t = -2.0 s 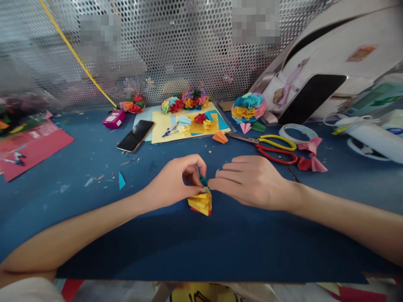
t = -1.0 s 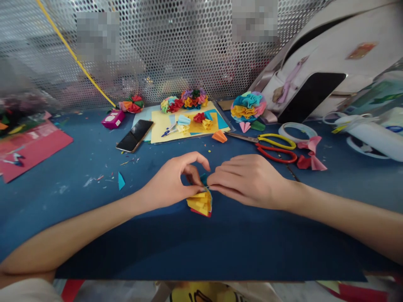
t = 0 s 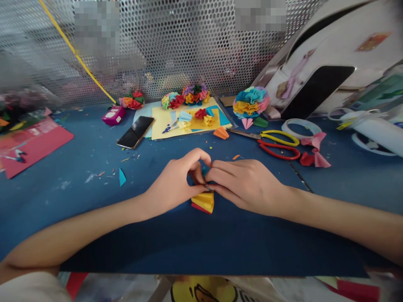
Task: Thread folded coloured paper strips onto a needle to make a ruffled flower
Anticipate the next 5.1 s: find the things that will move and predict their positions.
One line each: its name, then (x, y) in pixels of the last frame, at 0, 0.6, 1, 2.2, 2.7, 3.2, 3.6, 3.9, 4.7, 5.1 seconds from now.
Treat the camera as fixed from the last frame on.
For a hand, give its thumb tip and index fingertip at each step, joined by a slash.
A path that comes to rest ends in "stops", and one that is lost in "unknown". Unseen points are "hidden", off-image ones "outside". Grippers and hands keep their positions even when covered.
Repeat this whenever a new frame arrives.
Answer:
thin metal sewing needle: hidden hidden hidden hidden hidden (222, 178) (227, 171) hidden hidden hidden
left hand: (205, 187)/(208, 169) (197, 185)/(221, 160) (202, 188)/(219, 161) (199, 189)/(210, 166) (196, 191)/(215, 166) (196, 190)/(212, 174) (202, 181)/(202, 175) (196, 177)/(197, 174) (195, 182)/(198, 180) (193, 181)/(199, 183)
right hand: (211, 182)/(213, 184) (214, 183)/(215, 186) (214, 185)/(213, 190) (213, 185)/(213, 191) (215, 196)/(217, 197) (234, 168)/(235, 170) (229, 160)/(226, 162) (219, 179)/(213, 179) (210, 187)/(204, 191) (214, 183)/(211, 187)

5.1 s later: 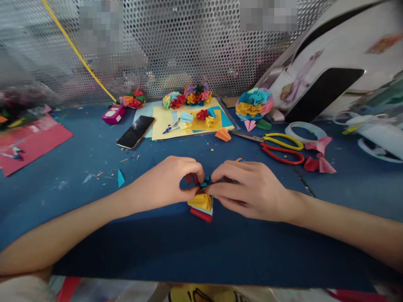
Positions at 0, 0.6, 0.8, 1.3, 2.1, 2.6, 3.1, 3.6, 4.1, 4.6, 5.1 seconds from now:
bunch of folded coloured paper petals: (201, 202) (203, 207) (203, 207) (204, 209) (208, 210) (207, 204) (210, 207) stops
left hand: (193, 186)/(200, 187) (194, 190)/(201, 192) (194, 192)/(202, 193) (201, 196)/(203, 195) (200, 196)/(202, 200) (194, 190)/(205, 184) (201, 194)/(206, 189) (199, 192)/(208, 190) (199, 189)/(212, 193) (197, 192)/(209, 198) (201, 191)/(211, 195)
right hand: (216, 188)/(212, 192) (212, 195)/(212, 197) (216, 192)/(216, 197) (217, 190)/(218, 194) (226, 175)/(220, 178) (215, 188)/(212, 184) (212, 188)/(213, 190) (210, 192)/(214, 191) (216, 188)/(219, 192) stops

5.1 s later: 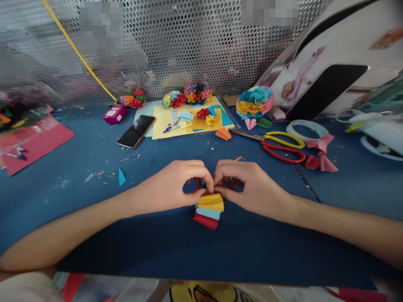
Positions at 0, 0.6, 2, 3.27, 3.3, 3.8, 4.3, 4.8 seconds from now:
bunch of folded coloured paper petals: (209, 208) (209, 207) (211, 207) (216, 209) (216, 208) (216, 208) stops
left hand: (200, 190)/(210, 194) (197, 187)/(210, 194) (205, 189)/(208, 184) (212, 191)/(212, 176) (212, 191)/(212, 175) (213, 191)/(212, 176) stops
right hand: (215, 186)/(217, 190) (216, 186)/(217, 190) (213, 184)/(220, 188) (214, 182)/(214, 182) (214, 182)/(214, 182) (214, 182)/(215, 181) (214, 183)/(216, 183) (217, 181)/(218, 185)

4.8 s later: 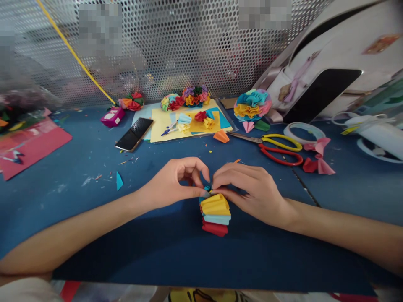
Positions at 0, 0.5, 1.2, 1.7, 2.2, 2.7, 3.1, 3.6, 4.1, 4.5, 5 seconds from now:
bunch of folded coloured paper petals: (215, 211) (214, 211) (218, 208) (218, 208) (217, 208) (216, 207) (216, 208) (217, 214) (216, 216) (216, 214) (212, 201)
left hand: (211, 194)/(207, 182) (198, 188)/(208, 188) (205, 191)/(209, 187) (205, 190)/(210, 186) (205, 188)/(208, 183) (207, 190)/(207, 182) (201, 189)/(209, 182) (202, 188)/(217, 176) (201, 188)/(218, 175) (209, 195)/(213, 184) (211, 190)/(215, 197)
right hand: (214, 186)/(216, 191) (215, 187)/(217, 191) (217, 183)/(218, 187) (219, 182)/(219, 188) (218, 182)/(219, 188) (217, 182)/(216, 186) (215, 183)/(215, 187) (218, 180)/(216, 186) (219, 182)/(217, 186) (216, 184)/(216, 188) (237, 170)/(225, 178)

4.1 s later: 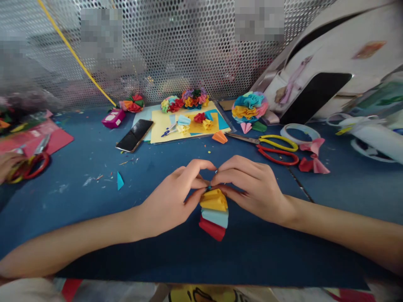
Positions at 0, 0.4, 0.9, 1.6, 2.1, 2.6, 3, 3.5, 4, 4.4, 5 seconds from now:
bunch of folded coloured paper petals: (214, 212) (214, 211) (210, 198) (200, 178) (200, 179) (201, 183) (206, 195) (204, 201) (201, 201) (198, 202) (198, 203)
thin metal sewing needle: hidden hidden (231, 178) (228, 180) (231, 174) (212, 172) (210, 174) (208, 176) (207, 177) stops
left hand: (200, 187)/(216, 174) (208, 193)/(211, 182) (209, 188)/(212, 194) (197, 167)/(201, 171) (196, 166)/(201, 170) (197, 170)/(202, 172) (203, 178)/(205, 179) (205, 180)/(206, 181) (200, 179)/(200, 186) (199, 178)/(199, 186) (201, 181)/(200, 187)
right hand: (216, 180)/(214, 184) (214, 183)/(214, 186) (233, 168)/(222, 176) (235, 170)/(239, 173) (243, 176)/(243, 179) (230, 169)/(223, 170) (227, 173)/(219, 177) (224, 175)/(217, 179) stops

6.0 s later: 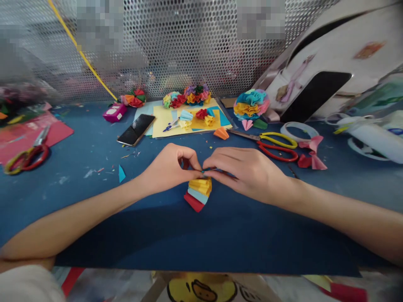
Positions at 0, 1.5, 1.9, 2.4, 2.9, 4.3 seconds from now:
bunch of folded coloured paper petals: (199, 191) (199, 181) (198, 183) (200, 187) (196, 185) (202, 153)
left hand: (202, 174)/(198, 175) (196, 166)/(198, 168) (193, 166)/(198, 168) (194, 169)/(199, 171) (195, 166)/(194, 170) (186, 157)/(186, 155)
right hand: (208, 171)/(207, 172) (207, 158)/(205, 163) (202, 164)/(204, 164) (206, 164)/(207, 168) (202, 165)/(206, 168) (238, 118)/(229, 123)

